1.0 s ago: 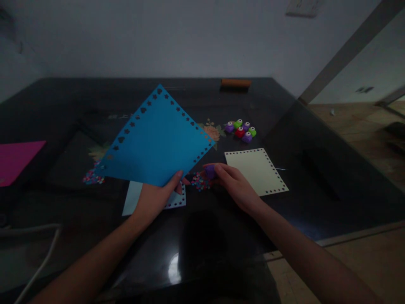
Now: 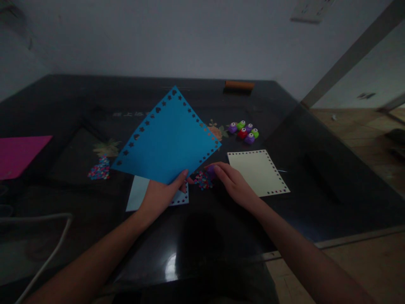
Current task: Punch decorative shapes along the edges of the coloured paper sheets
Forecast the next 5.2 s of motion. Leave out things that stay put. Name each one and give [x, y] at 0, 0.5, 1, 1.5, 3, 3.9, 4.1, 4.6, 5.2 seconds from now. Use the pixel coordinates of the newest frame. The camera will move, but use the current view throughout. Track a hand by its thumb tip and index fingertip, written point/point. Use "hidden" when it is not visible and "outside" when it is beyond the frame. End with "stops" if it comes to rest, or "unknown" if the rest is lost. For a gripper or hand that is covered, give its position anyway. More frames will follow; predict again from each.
bright blue paper sheet: [169, 141] [169, 141] [169, 141] [170, 141] [184, 153] [188, 152] [190, 153] [214, 168] [217, 170]
purple craft punch: [211, 171] [212, 170] [213, 170] [218, 167] [234, 126] stops
left hand: [188, 171]/[188, 185] [188, 171]/[188, 186] [188, 171]/[188, 185] [187, 171]/[188, 185] [195, 179]/[194, 191] [196, 180]/[193, 193] [198, 181]/[197, 191] [206, 192]/[202, 205] [201, 184]/[195, 194]
right hand: [214, 166]/[205, 169] [216, 166]/[206, 168] [215, 168]/[206, 170] [217, 166]/[212, 160] [232, 137]/[233, 133] [245, 137]/[244, 131] [250, 153]/[246, 151] [238, 171]/[235, 172] [240, 170]/[238, 166]

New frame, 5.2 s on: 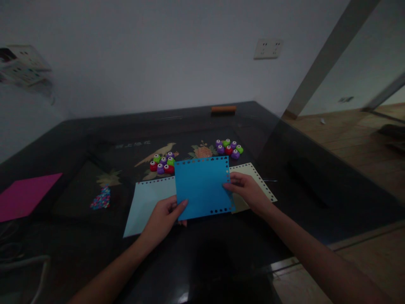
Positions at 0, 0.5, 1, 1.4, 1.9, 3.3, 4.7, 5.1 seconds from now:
bright blue paper sheet: [203, 187] [205, 189] [206, 189] [208, 188] [222, 178] [247, 184] [245, 187] [245, 187]
left hand: [190, 202]/[186, 213] [184, 198]/[181, 209] [187, 200]/[183, 211] [185, 198]/[185, 208] [198, 218]/[199, 217] [225, 208]/[231, 195] stops
right hand: [223, 185]/[222, 182] [225, 184]/[225, 181] [225, 182]/[226, 179] [227, 182]/[226, 175] [239, 172]/[240, 166] [258, 178]/[258, 169] [260, 179]/[259, 173] [261, 179]/[259, 173]

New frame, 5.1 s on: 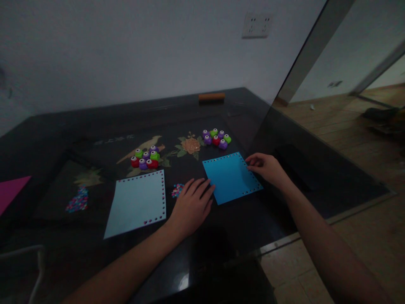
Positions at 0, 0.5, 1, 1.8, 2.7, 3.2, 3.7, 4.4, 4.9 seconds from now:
pale blue paper sheet: [138, 202] [138, 202] [138, 202] [138, 202] [138, 201] [136, 201] [130, 193] [163, 170] [170, 166]
left hand: [210, 200]/[216, 187] [210, 200]/[216, 188] [160, 184]/[167, 174] [137, 192]/[135, 175] [141, 195]/[134, 178] [123, 184]/[120, 177] [114, 178]/[120, 176] [149, 186]/[150, 197] [156, 184]/[159, 192]
right hand: [247, 168]/[246, 163] [248, 167]/[246, 163] [248, 163]/[246, 162] [163, 180]/[162, 174] [157, 188]/[156, 174] [159, 182]/[158, 178] [154, 174]/[160, 173] [191, 170]/[193, 173] [194, 169]/[199, 176]

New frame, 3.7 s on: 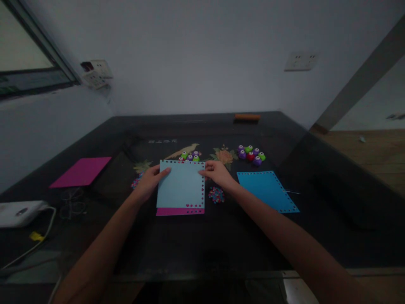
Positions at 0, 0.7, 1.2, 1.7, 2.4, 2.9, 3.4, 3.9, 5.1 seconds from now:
pale blue paper sheet: [182, 183] [211, 171] [216, 169] [214, 169] [215, 167] [215, 170] [217, 171] [219, 173] [222, 173]
left hand: [172, 169]/[172, 169] [197, 181]/[194, 190] [202, 181]/[201, 189] [200, 182]/[199, 190] [202, 180]/[200, 188] [202, 183]/[199, 191] [204, 184]/[203, 190] [206, 187]/[206, 192] [207, 186]/[208, 186]
right hand: [199, 173]/[205, 173] [232, 176]/[232, 179] [235, 176]/[237, 183] [237, 170]/[234, 182] [240, 168]/[234, 182] [236, 171]/[237, 186] [231, 179]/[230, 185] [228, 186]/[226, 183] [229, 186]/[227, 183]

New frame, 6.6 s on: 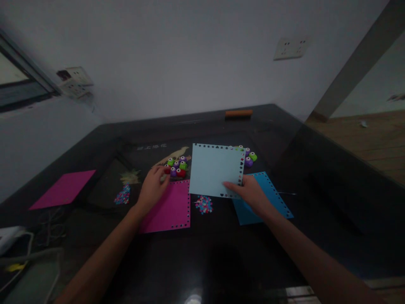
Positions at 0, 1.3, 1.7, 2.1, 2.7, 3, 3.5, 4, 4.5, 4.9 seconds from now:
pale blue paper sheet: [216, 171] [215, 172] [216, 172] [216, 171] [216, 169] [217, 167] [217, 169] [222, 165] [218, 169] [222, 163]
green craft punch: [171, 162] [171, 162] [171, 163] [171, 162] [170, 160] [168, 159] [164, 157] [191, 185] [201, 193] [202, 195]
left hand: [170, 176]/[171, 170] [172, 176]/[170, 169] [175, 175]/[173, 169] [171, 170]/[170, 164] [172, 162]/[171, 161] [172, 163]/[169, 164] [168, 159]/[165, 158] [195, 187]/[195, 178] [202, 196]/[206, 188] [208, 203]/[209, 195]

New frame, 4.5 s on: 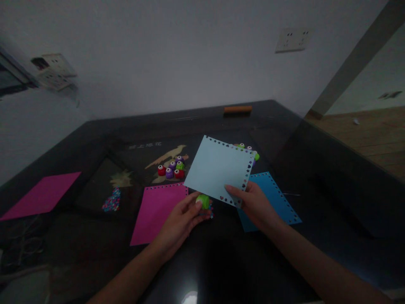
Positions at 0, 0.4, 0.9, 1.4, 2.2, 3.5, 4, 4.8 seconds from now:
pale blue paper sheet: [220, 171] [225, 164] [221, 169] [218, 174] [214, 175] stops
left hand: [203, 202]/[207, 192] [210, 211]/[210, 200] [212, 213]/[211, 202] [210, 211]/[208, 204] [208, 207]/[208, 200] stops
right hand: [225, 187]/[223, 181] [226, 187]/[225, 183] [223, 191]/[222, 187] [220, 195]/[220, 196] [216, 200]/[217, 196] stops

